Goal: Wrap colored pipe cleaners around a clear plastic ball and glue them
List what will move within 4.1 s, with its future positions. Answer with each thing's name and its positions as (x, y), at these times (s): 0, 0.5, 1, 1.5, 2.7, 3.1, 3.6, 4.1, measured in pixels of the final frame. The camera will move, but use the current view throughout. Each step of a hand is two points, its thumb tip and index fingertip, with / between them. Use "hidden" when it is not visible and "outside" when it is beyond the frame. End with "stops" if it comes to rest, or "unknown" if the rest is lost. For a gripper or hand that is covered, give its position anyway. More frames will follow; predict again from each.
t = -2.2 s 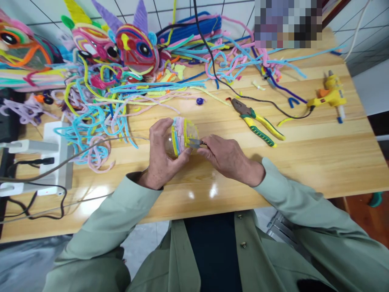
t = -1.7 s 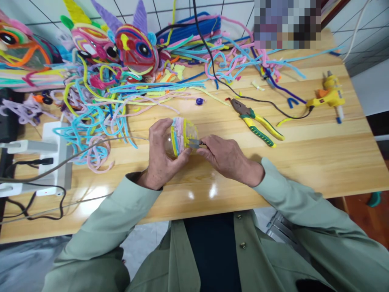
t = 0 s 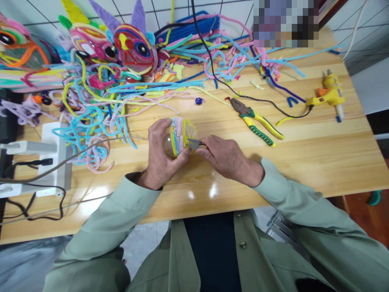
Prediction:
right hand: (196, 152)/(198, 146) (196, 152)/(198, 146) (197, 151)/(198, 147) (198, 147)/(202, 150) (194, 143)/(199, 145) (195, 145)/(200, 147) (198, 149)/(199, 150) (198, 149)/(197, 148)

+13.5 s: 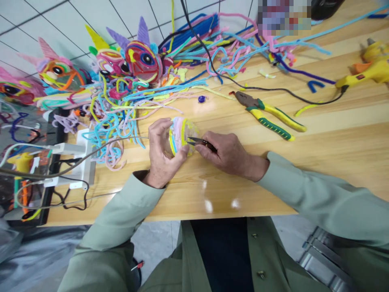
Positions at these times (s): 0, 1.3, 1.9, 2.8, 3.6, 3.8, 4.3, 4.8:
clear plastic ball wrapped in pipe cleaners: (182, 137) (182, 137) (182, 137) (182, 137) (181, 137) (181, 137) (178, 136) (160, 109)
small metal thread snips: (202, 142) (202, 142) (202, 142) (202, 142) (203, 142) (203, 141) (209, 124) (199, 134)
left hand: (189, 148)/(172, 123) (189, 149)/(173, 123) (190, 149)/(172, 122) (189, 148)/(173, 122) (190, 146)/(174, 123) (188, 145)/(173, 123) (174, 142)/(166, 120) (153, 133)/(125, 77)
right hand: (195, 147)/(203, 148) (195, 147)/(202, 148) (196, 147)/(202, 148) (195, 147)/(203, 148) (195, 147)/(204, 149) (196, 147)/(204, 149) (207, 128)/(208, 126) (180, 142)/(184, 85)

